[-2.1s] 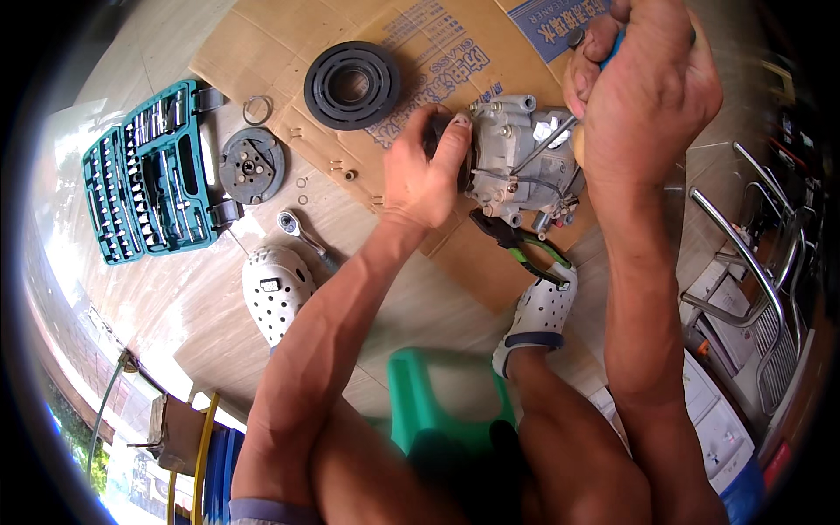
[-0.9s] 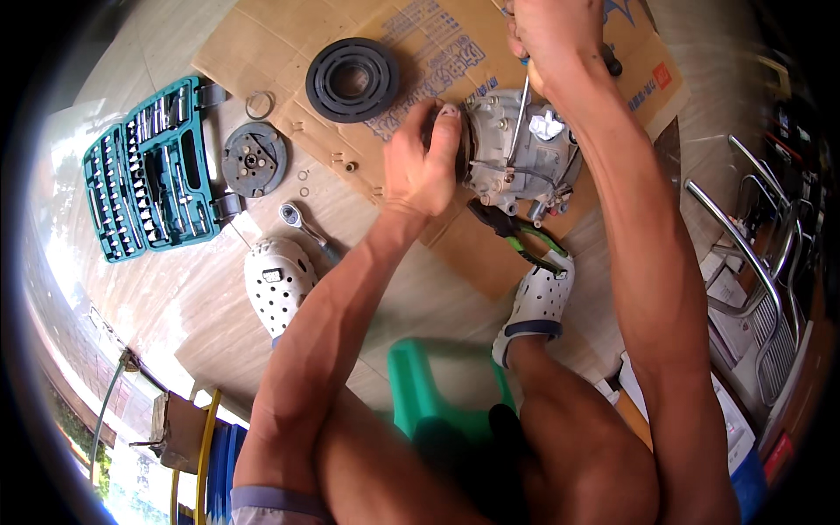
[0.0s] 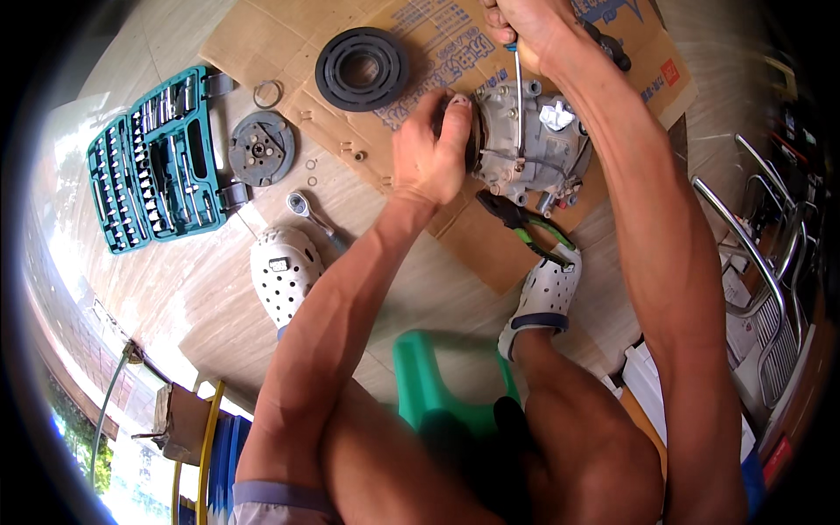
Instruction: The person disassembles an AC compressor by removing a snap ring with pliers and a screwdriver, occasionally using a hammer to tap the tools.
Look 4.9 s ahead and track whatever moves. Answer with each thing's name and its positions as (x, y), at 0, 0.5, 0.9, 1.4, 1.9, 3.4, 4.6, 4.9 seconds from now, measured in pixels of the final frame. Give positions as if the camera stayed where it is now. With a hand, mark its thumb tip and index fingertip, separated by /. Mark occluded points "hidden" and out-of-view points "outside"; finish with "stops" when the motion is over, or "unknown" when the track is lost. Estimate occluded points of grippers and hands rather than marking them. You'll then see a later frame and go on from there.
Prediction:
AC compressor: (521, 142) (520, 141) (523, 141) (525, 135) (522, 132) (527, 146) (526, 156) (525, 159)
blue-handled screwdriver: (517, 63) (512, 58) (544, 67) (585, 171) (551, 192) (628, 183) stops
left hand: (460, 99)/(451, 99) (462, 101)/(451, 98) (467, 97)/(454, 96) (466, 101)/(454, 100) (465, 99)/(452, 98) (466, 123)/(432, 107) (509, 226)/(468, 109) (462, 226)/(415, 144)
right hand: outside outside outside (587, 158)/(596, 148) (525, 194)/(526, 174) (553, 144)/(550, 136) (535, 184)/(514, 181) (562, 202)/(548, 200)

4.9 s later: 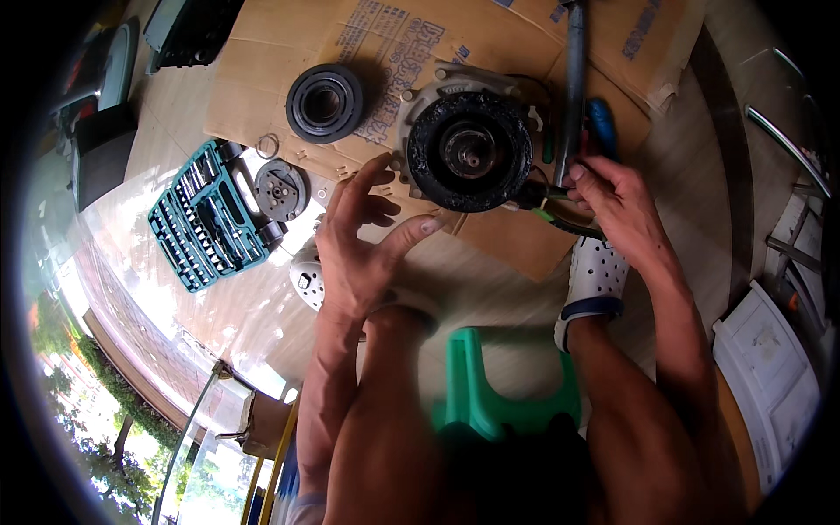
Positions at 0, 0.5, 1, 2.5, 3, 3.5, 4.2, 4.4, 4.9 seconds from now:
small green-handled screwdriver: (547, 142) (547, 142) (547, 142) hidden hidden (637, 177) (528, 213) (525, 215) (535, 202)
left hand: (441, 224)/(383, 156) (441, 224)/(384, 158) (435, 215)/(387, 156) (321, 333)/(304, 307) (379, 306)/(371, 271) (402, 273)/(383, 234) (417, 278)/(405, 236) (419, 276)/(404, 228) (427, 287)/(418, 232)
right hand: (574, 170)/(565, 170) (559, 205)/(572, 171) (555, 205)/(577, 167) (552, 161)/(566, 117) (542, 147)/(550, 130) (640, 186)/(631, 162) (522, 232)/(523, 199) (518, 226)/(520, 195) (526, 214)/(528, 178)

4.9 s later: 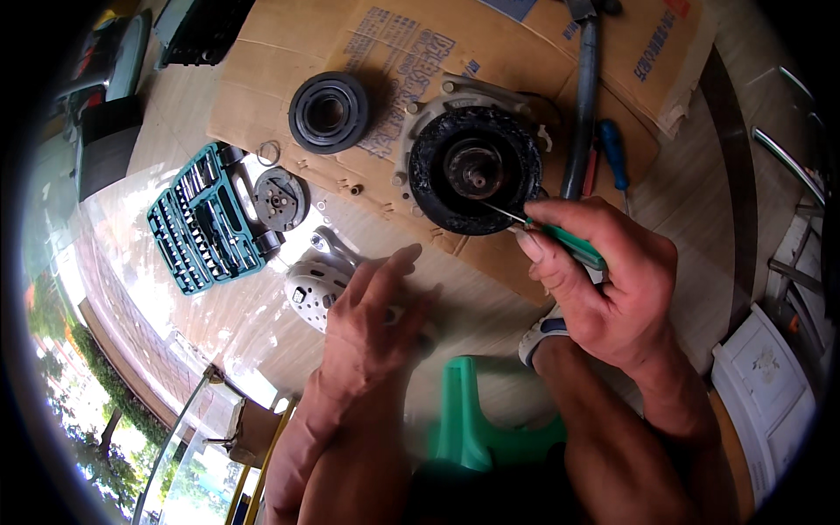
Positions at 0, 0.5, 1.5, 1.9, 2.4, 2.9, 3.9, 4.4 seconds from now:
AC compressor: (474, 157) (474, 157) (476, 159) (480, 160) (460, 159) (475, 217) (434, 221) (451, 228)
small green-handled screwdriver: (543, 228) (556, 222) (626, 176) (578, 107) (541, 60) (542, 99) (518, 94) (612, 133)
left hand: (425, 308)/(418, 251) (428, 309)/(424, 255) (476, 252)/(417, 120) (503, 226)/(456, 101) (484, 232)/(405, 115) (499, 293)/(421, 173) (467, 292)/(387, 176) (486, 285)/(410, 173)
right hand: (532, 240)/(536, 202) (542, 226)/(534, 201) (640, 176)/(627, 158) (617, 75)/(578, 86) (519, 65)/(495, 92) (516, 115)/(519, 145) (473, 105)/(485, 132) (567, 113)/(550, 104)

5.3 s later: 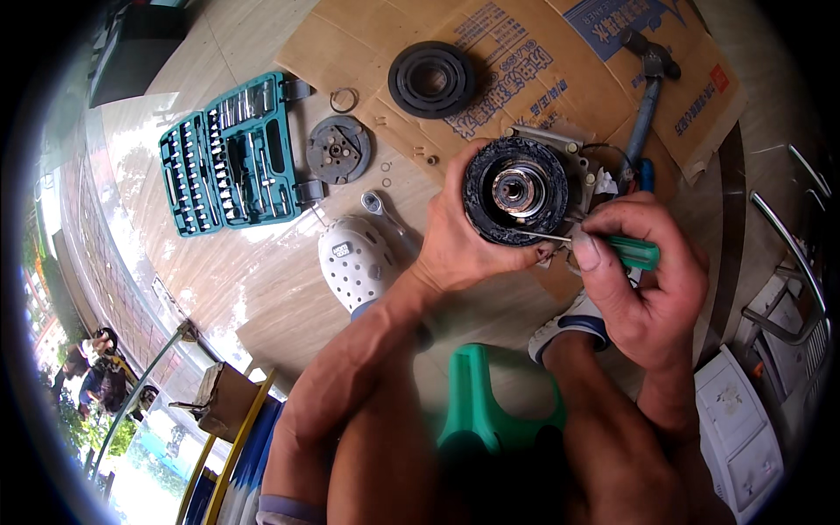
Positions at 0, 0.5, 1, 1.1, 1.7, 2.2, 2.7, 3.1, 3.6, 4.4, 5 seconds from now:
AC compressor: (522, 188) (528, 190) (531, 197) (531, 197) (532, 200) (546, 198) (533, 194) (516, 185) (540, 199) (557, 210) (568, 220)
small green-handled screwdriver: (588, 244) (580, 232) (572, 238) (573, 239) (582, 249) (606, 250) (597, 217) (578, 194) (601, 238) (625, 251) (637, 247)
left hand: (545, 246)/(484, 140) (548, 248)/(489, 142) (548, 256)/(498, 146) (547, 256)/(496, 147) (548, 259)/(502, 149) (562, 259)/(515, 150) (555, 255)/(502, 146) (546, 247)/(484, 134) (556, 261)/(508, 153) (568, 264)/(536, 164) (571, 266)/(549, 169)
right hand: (580, 243)/(593, 222) (568, 230)/(582, 214) (565, 246)/(576, 222) (564, 248)/(575, 222) (558, 261)/(570, 233) (580, 261)/(592, 233) (577, 228)/(584, 206) (554, 204)/(566, 180) (579, 247)/(591, 217) (604, 261)/(620, 231) (614, 241)/(629, 203)

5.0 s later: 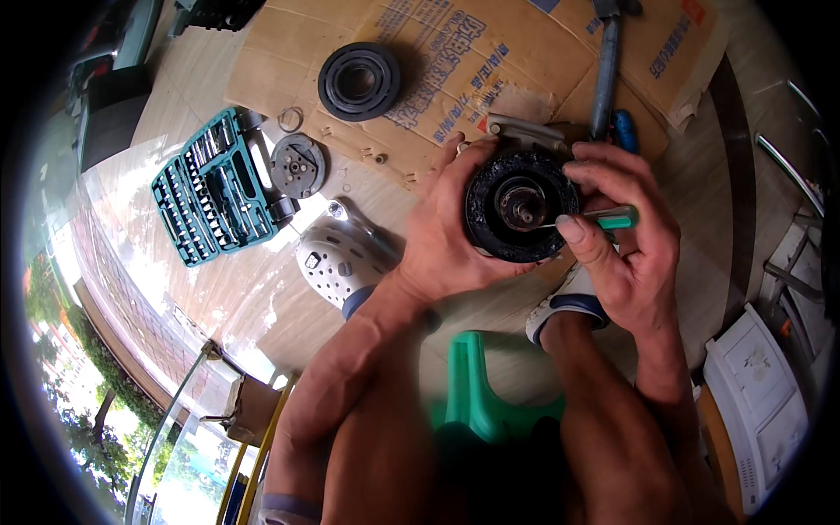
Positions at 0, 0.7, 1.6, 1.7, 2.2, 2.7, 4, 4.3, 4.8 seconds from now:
AC compressor: (522, 197) (444, 188) (441, 173) (470, 159) (510, 166) (516, 157) (553, 197) (558, 190) (556, 205)
small green-handled screwdriver: (591, 222) (461, 199) (580, 83) (588, 118) (604, 118) (621, 119) (641, 154) (642, 153) (649, 187)
left hand: (538, 246)/(487, 147) (474, 244)/(403, 151) (440, 208)/(379, 155) (456, 209)/(387, 148) (501, 237)/(430, 135) (513, 228)/(449, 129) (513, 269)/(475, 164) (523, 266)/(479, 156) (541, 280)/(483, 157)
right hand: (560, 219)/(574, 170) (431, 224)/(440, 173) (556, 88)/(557, 95) (568, 123)/(563, 123) (573, 123)/(551, 124) (601, 118)/(594, 119) (619, 147)/(612, 142) (624, 150)/(615, 144) (629, 181)/(624, 174)

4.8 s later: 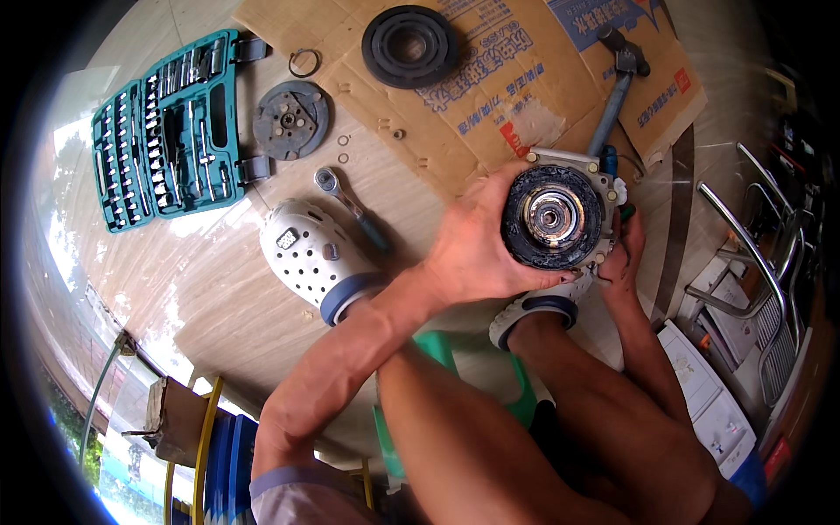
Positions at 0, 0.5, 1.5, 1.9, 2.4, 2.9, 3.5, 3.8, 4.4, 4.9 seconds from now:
AC compressor: (559, 214) (570, 218) (575, 225) (569, 218) (571, 216) (568, 226) (551, 218) (546, 214) (567, 221) (580, 223)
small green-handled screwdriver: (627, 211) (629, 226) (631, 281) (630, 270) (631, 258) hidden hidden hidden hidden hidden
left hand: (556, 277)/(524, 158) (568, 271)/(547, 160) (568, 276)/(562, 175) (569, 270)/(544, 169) (570, 263)/(546, 166) (564, 274)/(555, 175) (557, 278)/(535, 168) (553, 282)/(528, 163) (560, 290)/(541, 171) (561, 284)/(554, 177)
right hand: (614, 204)/(605, 198) (613, 210)/(607, 207) (617, 309)/(637, 267) (601, 277)/(618, 254) (605, 262)/(622, 241) (606, 262)/(618, 248) (588, 249)/(603, 234) (581, 242)/(598, 225) (606, 246)/(623, 229) (630, 248)/(639, 231)

